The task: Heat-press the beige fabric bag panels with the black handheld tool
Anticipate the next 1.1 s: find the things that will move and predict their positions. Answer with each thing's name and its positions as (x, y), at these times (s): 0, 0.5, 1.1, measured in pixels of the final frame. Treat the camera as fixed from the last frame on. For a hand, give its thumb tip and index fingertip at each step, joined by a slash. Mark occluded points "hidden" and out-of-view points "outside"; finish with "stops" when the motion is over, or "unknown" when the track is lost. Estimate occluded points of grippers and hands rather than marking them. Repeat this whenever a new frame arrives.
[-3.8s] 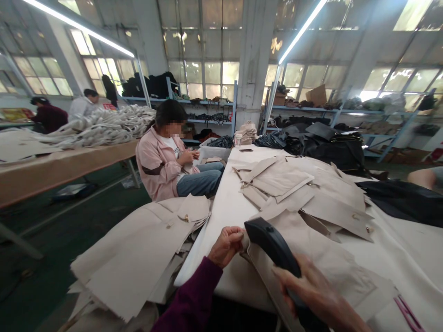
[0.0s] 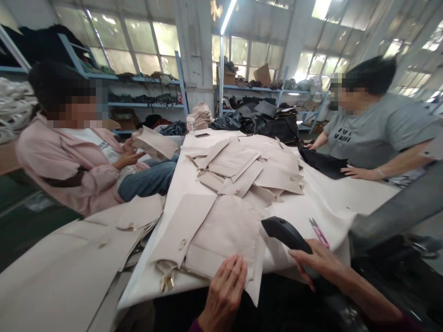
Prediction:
black handheld tool: (291, 240) (308, 235) (270, 298)
left hand: (241, 280)/(248, 265) (237, 282)/(245, 266) (211, 277)/(220, 262)
right hand: (288, 249)/(300, 267) (304, 249)/(322, 271) (277, 330)/outside

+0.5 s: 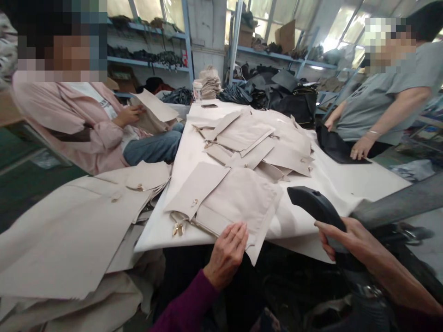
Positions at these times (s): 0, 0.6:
black handheld tool: (320, 210) (274, 258)
left hand: (243, 243)/(251, 231) (219, 236)/(227, 225)
right hand: (314, 222)/(327, 242) (280, 281)/(285, 285)

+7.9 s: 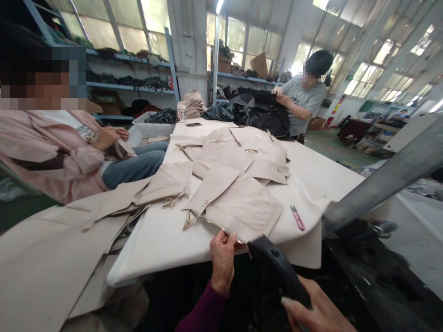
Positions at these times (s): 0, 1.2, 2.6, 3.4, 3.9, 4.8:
black handheld tool: hidden (254, 240) (125, 313) (225, 255) (231, 241) (174, 261)
beige fabric bag panel: (237, 203) (250, 208) (263, 236) (267, 217) (266, 217) (260, 221)
left hand: (237, 231)/(235, 232) (212, 217)/(215, 219) (126, 330)/(150, 315) (223, 260)/(233, 267) (229, 233)/(240, 250) (177, 260)/(192, 268)

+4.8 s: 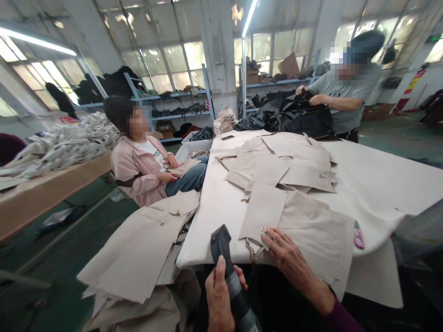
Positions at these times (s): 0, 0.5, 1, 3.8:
black handheld tool: (224, 256) (231, 242) (280, 236) (243, 240)
beige fabric bag panel: (301, 231) (296, 220) (304, 225) hidden
left hand: (226, 255)/(237, 266) (236, 252)/(250, 264) (283, 242)/(300, 266) (249, 250)/(257, 255)
right hand: (271, 248)/(260, 239) (302, 208)/(295, 215) (305, 215)/(294, 223) unknown

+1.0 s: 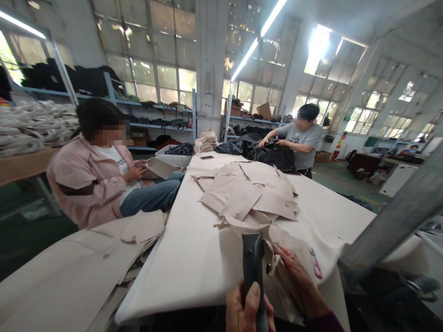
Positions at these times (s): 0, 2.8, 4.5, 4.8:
black handheld tool: (253, 267) (215, 274) hidden hidden
beige fabric bag panel: (273, 254) hidden (241, 226) (240, 224)
left hand: (256, 274)/(269, 301) (221, 286)/(228, 292) unknown

